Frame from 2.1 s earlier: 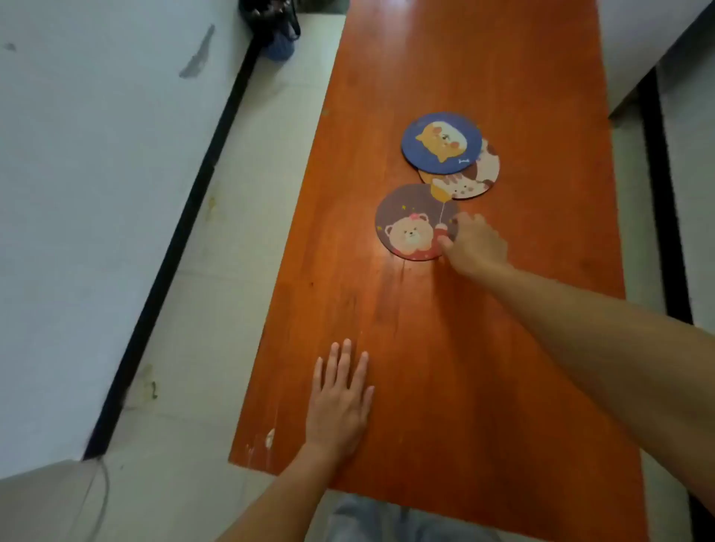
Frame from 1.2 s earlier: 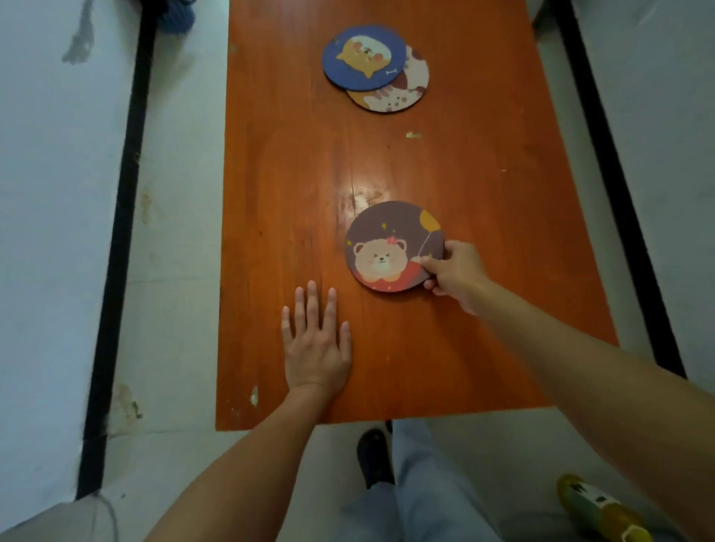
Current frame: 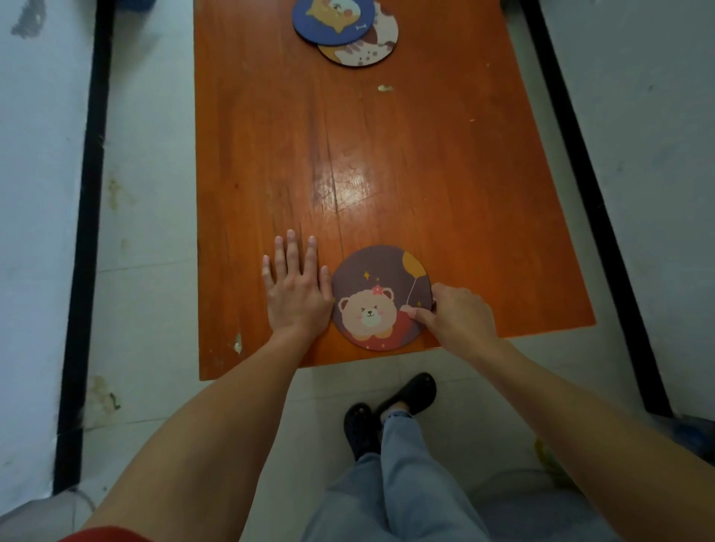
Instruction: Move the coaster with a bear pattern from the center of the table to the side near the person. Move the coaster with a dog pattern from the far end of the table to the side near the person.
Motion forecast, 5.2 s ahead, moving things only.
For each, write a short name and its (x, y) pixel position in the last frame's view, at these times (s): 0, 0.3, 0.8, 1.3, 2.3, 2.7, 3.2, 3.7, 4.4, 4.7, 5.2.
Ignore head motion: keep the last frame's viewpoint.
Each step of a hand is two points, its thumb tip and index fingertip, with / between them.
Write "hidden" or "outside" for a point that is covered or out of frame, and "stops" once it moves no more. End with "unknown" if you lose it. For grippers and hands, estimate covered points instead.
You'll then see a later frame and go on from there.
blue coaster with dog: (333, 17) (333, 17) (333, 17) (333, 17) (333, 17) (333, 17) (333, 17) (329, 28) (427, 15) (463, 26) (466, 24)
left hand: (322, 267)/(305, 238) (325, 268)/(308, 238) (449, 215)/(435, 220) (641, 101)/(617, 113) (484, 8)/(487, 19) (473, 29)/(457, 45) (447, 60)/(414, 71) (446, 65)/(415, 73) (447, 62)/(417, 74) (445, 73)/(420, 89) (444, 75)/(418, 92)
right hand: (403, 305)/(432, 305) (421, 299)/(451, 293) (602, 236)/(608, 224) outside outside outside outside (319, 6)/outside outside (471, 6)/outside (472, 10)/outside

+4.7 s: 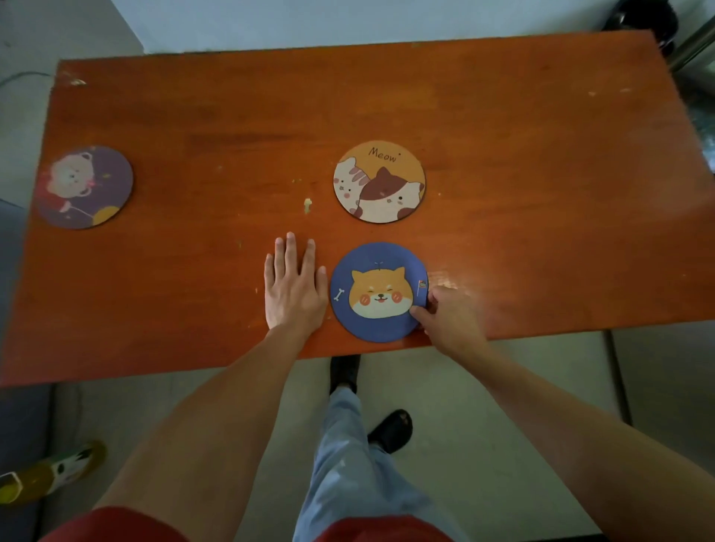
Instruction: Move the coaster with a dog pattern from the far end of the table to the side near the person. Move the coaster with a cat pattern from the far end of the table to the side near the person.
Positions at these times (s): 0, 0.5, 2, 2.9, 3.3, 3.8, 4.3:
blue coaster with dog: (380, 292) (377, 293) hidden (396, 284) stops
left hand: (320, 266)/(305, 241) (318, 267)/(304, 240) outside (670, 116)/(651, 122) (613, 143)/(600, 153) (651, 184)/(647, 195) (549, 201)/(525, 213)
right hand: (415, 308)/(429, 315) (412, 311)/(429, 317) outside outside (665, 81)/(648, 77) (636, 100)/(616, 96) (555, 113)/(540, 108)

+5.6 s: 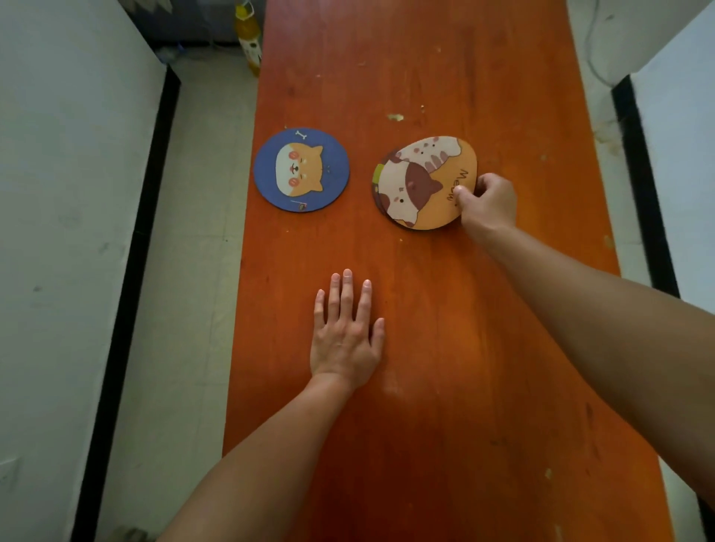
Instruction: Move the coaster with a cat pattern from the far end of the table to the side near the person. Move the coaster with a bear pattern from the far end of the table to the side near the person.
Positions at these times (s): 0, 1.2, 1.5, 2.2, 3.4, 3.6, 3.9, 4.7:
orange Meow coaster with cats: (426, 183) (447, 497) (438, 507) outside outside stops
left hand: (378, 319)/(362, 283) (370, 512)/(343, 464) (369, 515)/(343, 464) (369, 513)/(343, 464) (711, 478)/(674, 468) outside outside (676, 179)/(675, 193)
right hand: (458, 186)/(463, 193) (484, 467)/(509, 437) (479, 500)/(479, 504) (494, 539)/outside outside outside outside outside

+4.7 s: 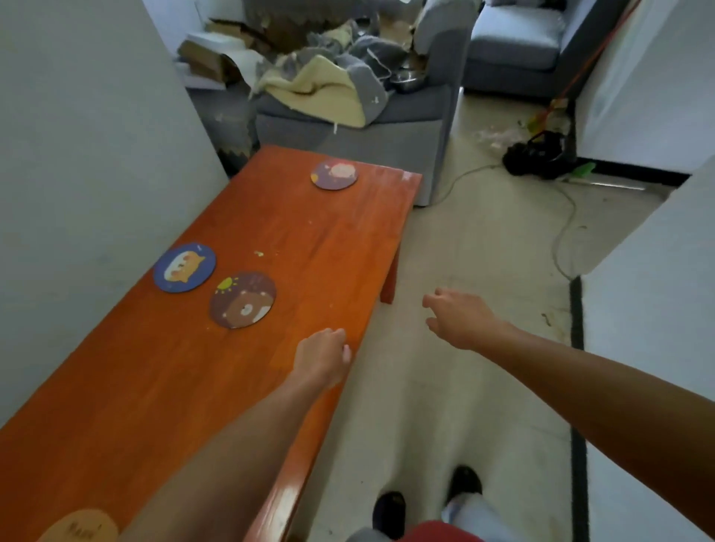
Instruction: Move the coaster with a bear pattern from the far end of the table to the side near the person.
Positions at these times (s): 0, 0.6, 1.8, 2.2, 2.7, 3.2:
brown coaster with bear and sun: (242, 300) (242, 300) (243, 299) (276, 308) (330, 329) (322, 329)
left hand: (347, 342)/(339, 351) (301, 347)/(299, 356) (274, 360)/(244, 363) (273, 358)/(243, 359) (282, 365)/(259, 373) (290, 371)/(267, 379)
right hand: (425, 315)/(424, 303) (348, 279)/(338, 271) (255, 287)/(261, 282) (287, 295)/(284, 294) (339, 312)/(346, 310) (331, 311)/(345, 303)

